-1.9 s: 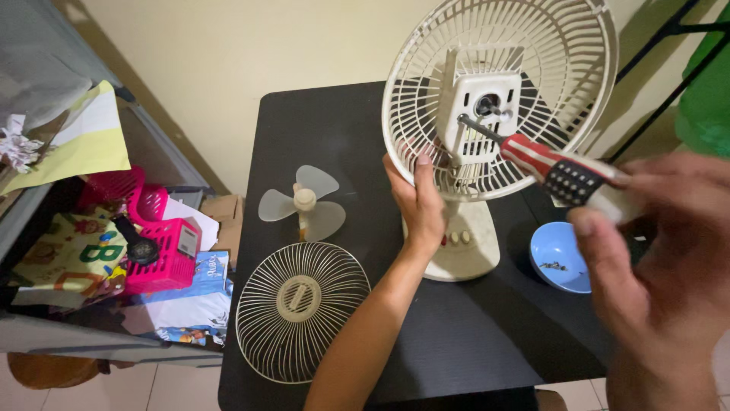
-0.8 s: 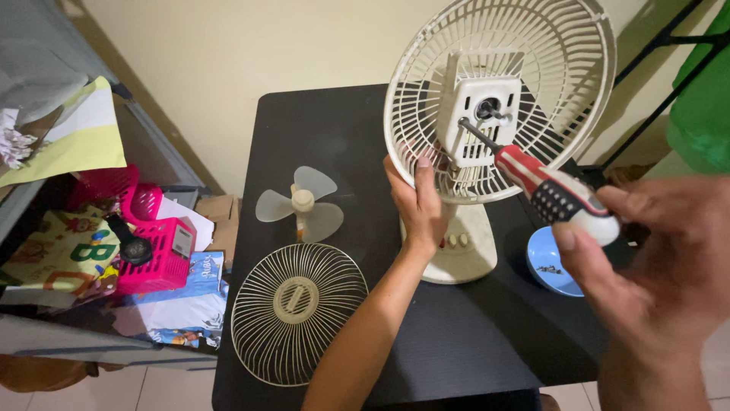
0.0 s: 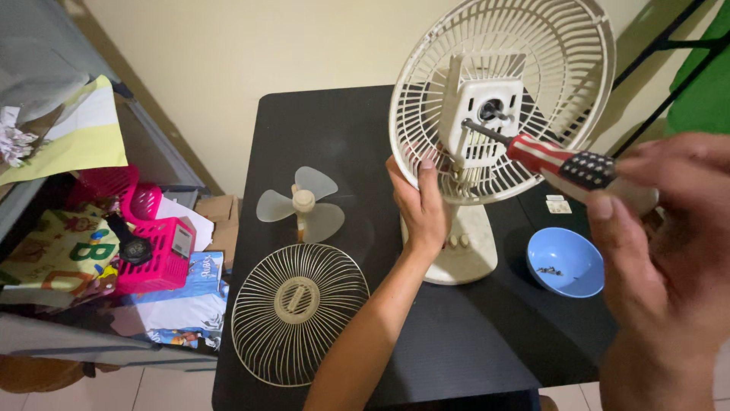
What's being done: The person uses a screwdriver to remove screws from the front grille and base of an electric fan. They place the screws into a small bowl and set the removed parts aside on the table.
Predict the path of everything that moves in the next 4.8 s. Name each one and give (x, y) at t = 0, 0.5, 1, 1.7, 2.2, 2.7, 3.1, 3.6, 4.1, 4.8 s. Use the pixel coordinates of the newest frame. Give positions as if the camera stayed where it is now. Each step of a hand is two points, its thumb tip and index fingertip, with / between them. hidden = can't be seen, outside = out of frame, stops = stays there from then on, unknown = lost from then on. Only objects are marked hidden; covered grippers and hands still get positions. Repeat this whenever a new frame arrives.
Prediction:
screwdriver with American flag handle: (554, 163) (542, 172) (534, 171) (528, 172) (525, 172) (513, 188) (504, 191) (515, 186) (536, 177) (560, 274)
right hand: (593, 207)/(619, 188) (571, 222)/(620, 193) (564, 237)/(605, 185) (547, 220)/(576, 182) (553, 220)/(585, 167) (537, 257)/(548, 200) (533, 266)/(536, 215) (538, 252)/(552, 197) (568, 232)/(595, 185) (624, 303)/(622, 272)

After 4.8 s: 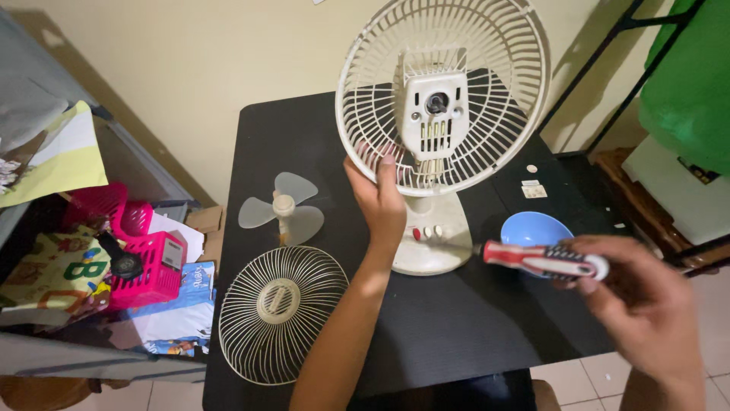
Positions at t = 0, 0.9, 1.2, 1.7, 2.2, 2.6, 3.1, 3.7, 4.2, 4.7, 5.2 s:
screwdriver with American flag handle: (516, 256) (455, 299) (443, 293) stops
small metal screw: hidden hidden hidden hidden hidden (492, 201) (457, 116) stops
left hand: (386, 161)/(372, 143) (440, 220)/(407, 196) (505, 262)/(497, 233) (515, 266)/(513, 239) (495, 250)/(493, 227) (479, 229)/(477, 212) (406, 200)/(371, 186) (405, 199)/(359, 180) (407, 198)/(362, 179) (407, 199)/(370, 179) (406, 200)/(372, 179)
right hand: (583, 280)/(580, 250) (496, 312)/(486, 289) (532, 291)/(524, 275) (533, 259)/(523, 244) (532, 249)/(530, 241) (516, 211)/(506, 198) (482, 127)/(473, 111) (475, 121)/(468, 108) (477, 122)/(468, 111) (468, 118)/(468, 107) (480, 120)/(493, 111)

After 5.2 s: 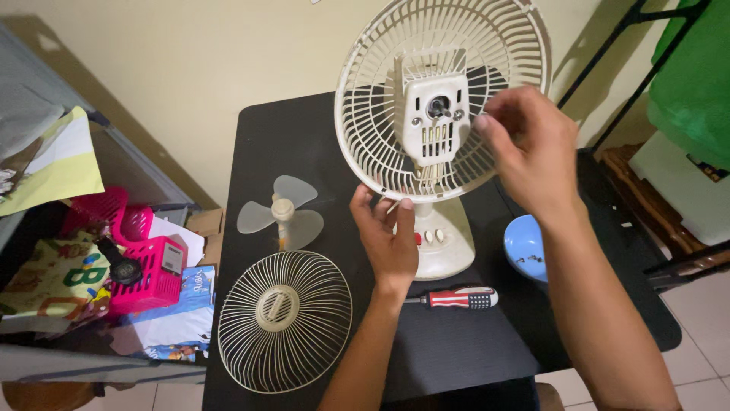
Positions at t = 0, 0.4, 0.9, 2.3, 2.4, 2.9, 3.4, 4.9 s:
screwdriver with American flag handle: (441, 299) (448, 301) (527, 296) (540, 184) (541, 182) (538, 161) (555, 155) (554, 162)
left hand: (406, 202)/(372, 181) (410, 201)/(372, 176) (406, 169)/(369, 143) (408, 164)/(387, 139) (408, 167)/(388, 140) (409, 170)/(387, 141) stops
right hand: (482, 120)/(494, 111) (475, 330)/(466, 287) (556, 324)/(551, 285) (563, 213)/(576, 188) (563, 215)/(582, 186) (549, 195)/(576, 164) (613, 185)/(646, 155) (581, 202)/(641, 167)

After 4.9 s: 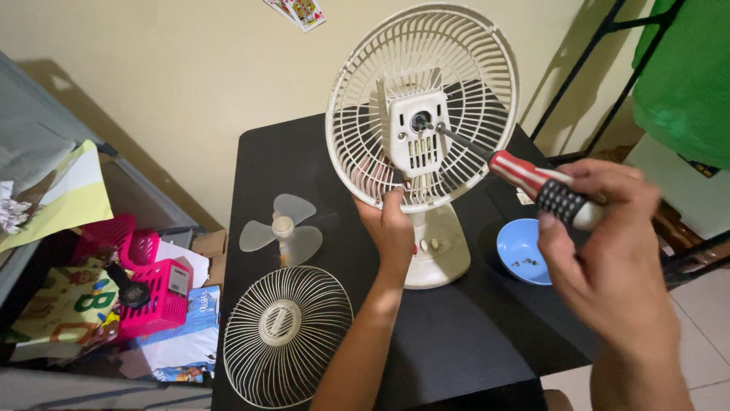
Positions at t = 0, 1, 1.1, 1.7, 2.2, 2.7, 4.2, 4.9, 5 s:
screwdriver with American flag handle: (519, 172) (519, 169) (521, 166) (522, 163) (527, 166) (529, 149) (523, 150) (521, 153) (516, 155)
right hand: (548, 208)/(593, 173) (547, 201)/(587, 165) (553, 196)/(592, 160) (560, 189)/(615, 152) (548, 191)/(602, 145) (573, 176)/(618, 137) (561, 180)/(586, 152) (546, 181)/(586, 140) (541, 181)/(586, 141)

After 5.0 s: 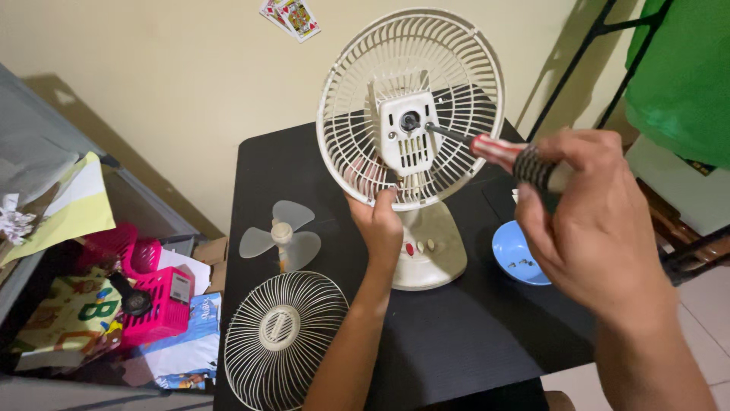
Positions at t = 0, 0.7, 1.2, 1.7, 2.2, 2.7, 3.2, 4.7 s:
right hand: (524, 177)/(564, 136) (530, 180)/(565, 144) (533, 170)/(573, 126) (529, 178)/(558, 135) (527, 193)/(543, 151) (536, 179)/(548, 143) (524, 158)/(542, 131) (543, 161)/(571, 133)

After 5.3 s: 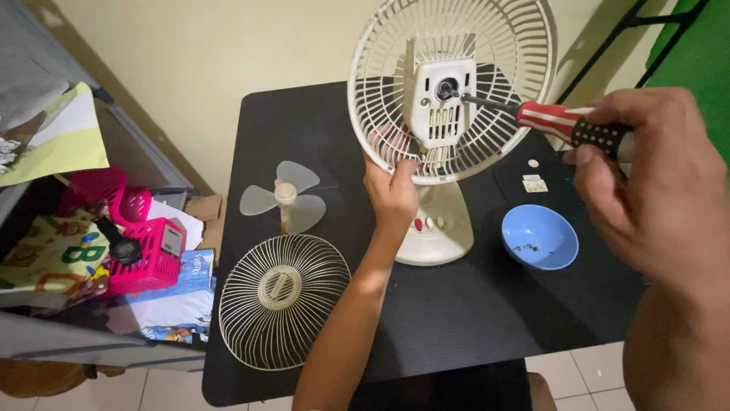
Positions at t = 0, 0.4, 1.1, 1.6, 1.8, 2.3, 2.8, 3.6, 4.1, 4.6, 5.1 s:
screwdriver with American flag handle: (549, 119) (547, 120) (545, 122) (553, 128) (561, 133) (567, 122) (561, 130) (562, 128) (492, 276) (447, 290) (449, 294)
left hand: (407, 161)/(390, 127) (406, 160)/(391, 127) (406, 160)/(393, 128) (391, 155)/(340, 123) (417, 112)/(374, 40) (442, 81)/outside (437, 81)/outside (437, 81)/outside (448, 74)/outside (447, 245)/(444, 222) (431, 202)/(409, 176)
right hand: (594, 149)/(616, 119) (583, 141)/(618, 116) (578, 141)/(612, 113) (580, 164)/(605, 126) (580, 172)/(603, 128) (587, 157)/(603, 116) (576, 173)/(601, 132) (587, 153)/(626, 123) (530, 297)/(519, 263) (486, 309)/(465, 279) (476, 281)/(469, 252)

